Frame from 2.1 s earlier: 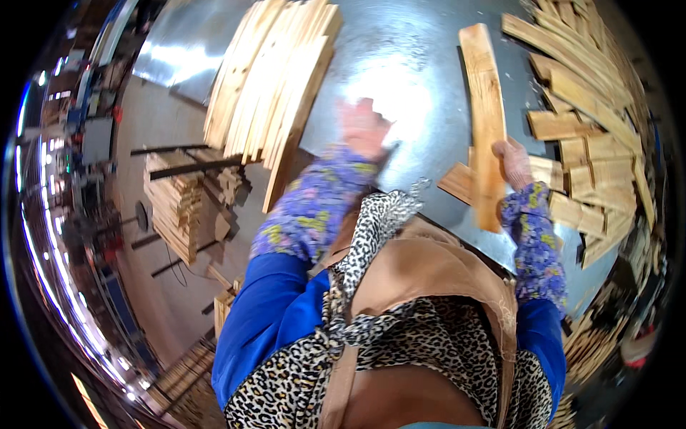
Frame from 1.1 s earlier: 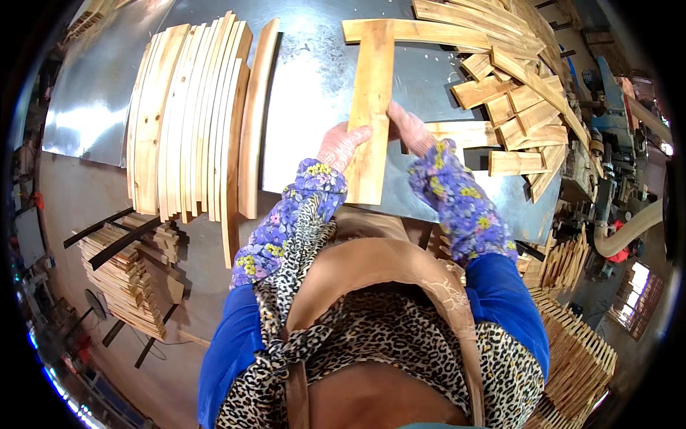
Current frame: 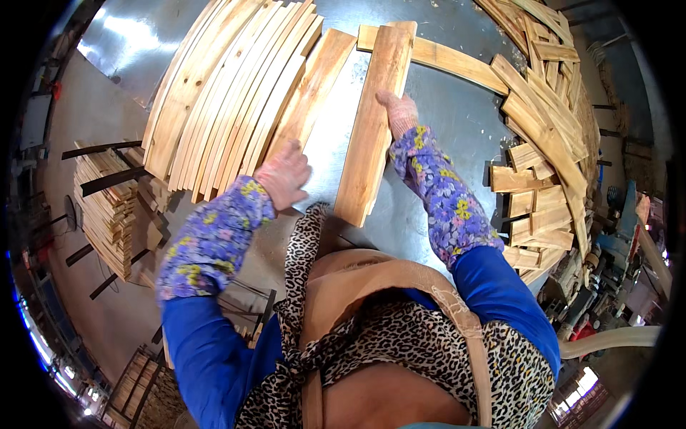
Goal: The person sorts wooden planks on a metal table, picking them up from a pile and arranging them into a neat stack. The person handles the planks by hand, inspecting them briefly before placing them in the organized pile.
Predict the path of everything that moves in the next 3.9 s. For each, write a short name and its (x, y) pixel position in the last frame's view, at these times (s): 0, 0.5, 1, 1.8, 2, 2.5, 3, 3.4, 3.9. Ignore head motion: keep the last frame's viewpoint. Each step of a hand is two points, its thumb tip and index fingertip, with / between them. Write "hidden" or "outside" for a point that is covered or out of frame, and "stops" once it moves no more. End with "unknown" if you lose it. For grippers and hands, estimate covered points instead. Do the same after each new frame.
wooden plank: (375, 123) (311, 71) hidden hidden hidden hidden hidden hidden hidden
wooden plank: (442, 58) (442, 58) (459, 66) (346, 69) (340, 66) (317, 139) (194, 82) stops
wooden plank: hidden hidden (528, 117) (502, 123) (502, 123) (502, 123) (502, 123) (414, 119) (403, 154)
wooden plank: hidden hidden hidden (565, 146) (565, 146) (565, 146) (474, 83) (489, 121) (440, 157)
left hand: (306, 195)/(303, 169) (344, 115)/(341, 87) (403, 78)/(389, 49) (295, 165)/(279, 152) (300, 169)/(288, 157) (284, 129)/(307, 100) (360, 146)/(346, 131) (374, 174)/(365, 151) (384, 165)/(371, 143)
right hand: (376, 90)/(382, 93) (304, 144)/(313, 123) (526, 161)/(541, 140) (321, 109)/(328, 111) (335, 91)/(318, 98) (362, 131)/(352, 131) (459, 101)/(464, 108) (465, 125)/(471, 119) (398, 153)/(404, 143)

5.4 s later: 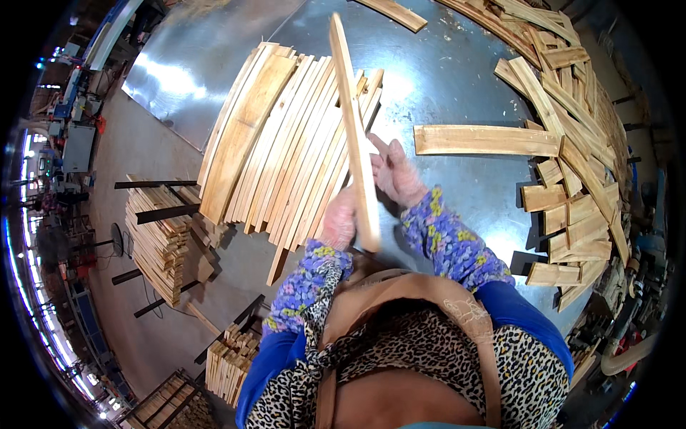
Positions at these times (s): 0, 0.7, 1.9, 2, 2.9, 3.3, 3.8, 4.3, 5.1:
wooden plank: (356, 129) (237, 118) (234, 126) stops
wooden plank: (488, 140) (491, 142) (438, 130) (435, 133) (381, 135) (378, 140) (322, 162) (228, 410) hidden
wooden plank: hidden hidden (566, 174) (566, 174) (566, 174) (544, 173) (383, 155) hidden hidden
left hand: (359, 188)/(373, 187) (197, 164)/(192, 158) (418, 211)/(415, 198) (410, 219)/(408, 206) (335, 210)/(326, 201) (322, 211)/(311, 200) (319, 232)/(302, 220) (251, 388)/(255, 386) (208, 345)/(208, 347)
right hand: (373, 145)/(355, 142) (491, 163)/(489, 126) (424, 176)/(449, 150) (421, 178)/(448, 151) (431, 159)/(449, 138) (544, 195)/(543, 169) (381, 156)/(380, 136) (373, 124)/(403, 118) (355, 150)/(348, 153)

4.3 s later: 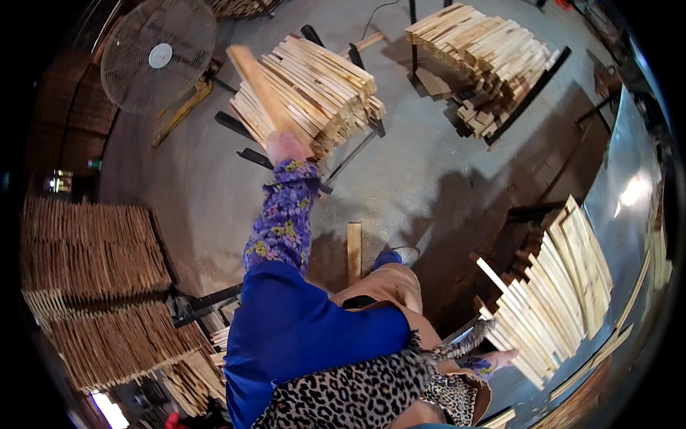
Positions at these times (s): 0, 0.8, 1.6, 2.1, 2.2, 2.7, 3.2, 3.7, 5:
wooden plank: hidden hidden (489, 412) (501, 362) (514, 335) (506, 339) (506, 339) hidden hidden
wooden plank: hidden hidden outside (509, 418) (517, 410) (482, 367) (481, 320) stops
orange-brown wooden plank: hidden hidden hidden (502, 423) (513, 420) (485, 422) (502, 403) (513, 399) (503, 407)
wooden plank: outside outside outside outside outside outside outside outside (515, 371)
left hand: (287, 129)/(287, 134) (343, 73)/(338, 69) (443, 347)/(453, 335) (471, 355)/(492, 354) (489, 325)/(505, 331) (463, 374)/(464, 363) (468, 376)/(477, 366) (477, 364)/(476, 357) (445, 376)/(449, 376)
right hand: (521, 350)/(509, 364) (510, 330)/(508, 318) outside outside outside (470, 415)/(471, 400) (476, 382)/(473, 371) (511, 410)/(496, 426) (483, 391)/(490, 383)

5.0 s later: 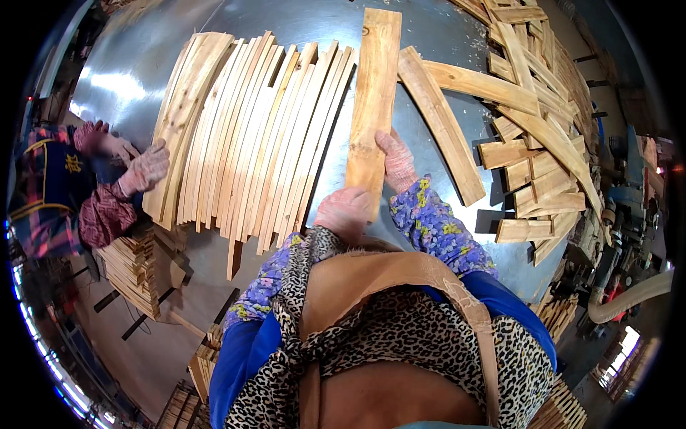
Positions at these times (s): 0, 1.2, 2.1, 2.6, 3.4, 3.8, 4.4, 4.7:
orange-brown wooden plank: (375, 113) (372, 84) (354, 110) (342, 112) (342, 112) (342, 112) hidden hidden
wooden plank: (477, 86) (427, 66) (398, 173) (454, 185) (457, 218) (495, 191) (348, 106) (352, 94)
wooden plank: hidden hidden (488, 147) (440, 143) (475, 224) stops
left hand: (366, 211)/(366, 205) (355, 161)/(340, 152) (332, 170)/(335, 145) (334, 167)/(340, 147) (342, 178)/(335, 148) (331, 173)/(333, 146) (335, 172)/(320, 150) (390, 140)/(383, 107)
right hand: (377, 135)/(369, 121) (433, 70)/(416, 42) (417, 230)/(394, 222) (453, 246)/(459, 240) (442, 292)/(438, 281) (447, 280)/(459, 256) (332, 185)/(344, 167) (424, 84)/(443, 69)

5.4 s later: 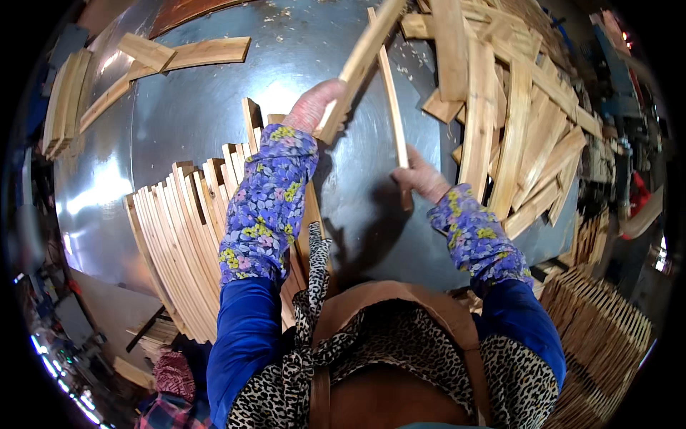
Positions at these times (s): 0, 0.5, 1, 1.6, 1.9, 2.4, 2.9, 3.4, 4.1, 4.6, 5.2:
wooden plank: (362, 64) (363, 126) (304, 231) (316, 230) (325, 215) hidden hidden hidden hidden hidden hidden
wooden plank: (391, 107) (296, 150) hidden hidden hidden hidden hidden hidden hidden hidden hidden
knotty wooden plank: hidden hidden hidden (274, 309) (274, 309) (279, 293) (223, 239) (220, 212) (194, 195) (210, 245) (233, 225)
wooden plank: hidden hidden hidden (398, 228) (398, 228) (398, 228) (383, 163) (246, 195) (230, 178) (227, 229) (251, 205)
wooden plank: hidden hidden hidden hidden hidden (318, 103) (318, 103) (318, 103) (199, 86) (234, 228) (254, 209)
wooden plank: hidden hidden hidden hidden hidden hidden hidden hidden (310, 41) (310, 41) (320, 143)
left hand: (345, 87)/(343, 93) (328, 160)/(369, 158) (308, 286)/(303, 258) (328, 278)/(324, 269) (291, 324)/(278, 319) (298, 333)/(284, 326) (275, 276)/(239, 268) (302, 255)/(277, 253) (320, 241)/(278, 222) (299, 252)/(258, 233) (292, 225)/(265, 203)
right hand: (392, 174)/(399, 151) (322, 211)/(318, 196) (306, 197)/(292, 196) (317, 179)/(310, 176) (293, 198)/(298, 179) (326, 186)/(335, 175) (414, 192)/(430, 158) (266, 157)/(279, 143) (304, 115)/(304, 80) (329, 296)/(320, 278) (345, 193)/(327, 189)

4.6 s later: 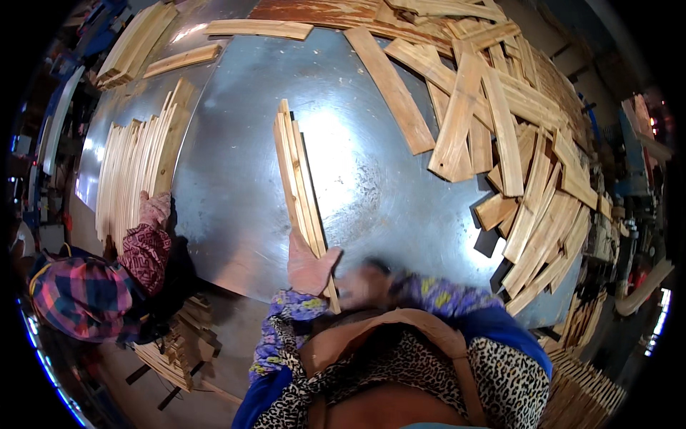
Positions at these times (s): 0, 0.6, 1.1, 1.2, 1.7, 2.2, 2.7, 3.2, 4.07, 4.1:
knotty wooden plank: (290, 193) (320, 181) (350, 160) (344, 158) (346, 149) (331, 197) (333, 187) (334, 176) (271, 206) (267, 212)
wooden plank: (300, 193) (326, 181) (353, 162) (346, 158) (352, 149) (342, 189) (345, 184) (346, 172) (283, 198) (279, 203)
wooden plank: (309, 193) (333, 181) (361, 163) (354, 162) (359, 158) (351, 189) (355, 184) (355, 171) (291, 198) (286, 203)
wooden plank: (391, 91) (378, 165) (355, 168) (348, 167) (354, 167) (351, 192) (358, 187) (359, 174) hidden hidden
wooden plank: (458, 113) (458, 113) (467, 105) (449, 111) (364, 170) (359, 196) (365, 186) (367, 171) hidden hidden
wooden plank: (504, 129) (504, 129) (504, 129) (504, 129) (504, 105) (378, 168) (375, 184) (374, 167) hidden hidden
wooden plank: hidden hidden (458, 138) (458, 138) (458, 138) (458, 138) (439, 100) (378, 167) (321, 215) (308, 214)
wooden plank: hidden hidden hidden hidden (474, 97) (474, 97) (474, 97) (470, 81) (372, 174) (372, 174)
left hand: (332, 252)/(299, 225) (334, 226)/(315, 201) (352, 232)/(320, 199) (348, 230)/(313, 198) (351, 240)/(330, 202) (306, 217)/(344, 209) (318, 211)/(345, 197) (325, 196)/(349, 185) (300, 255)/(259, 234) (298, 259)/(252, 237)
right hand: (344, 304)/(337, 287) (389, 211)/(372, 206) (442, 159)/(463, 141) (426, 166)/(448, 144) (475, 115)/(477, 90) (386, 202)/(378, 190) (441, 130)/(457, 114) (460, 133)/(476, 106) (315, 268)/(321, 237) (306, 276)/(312, 244)

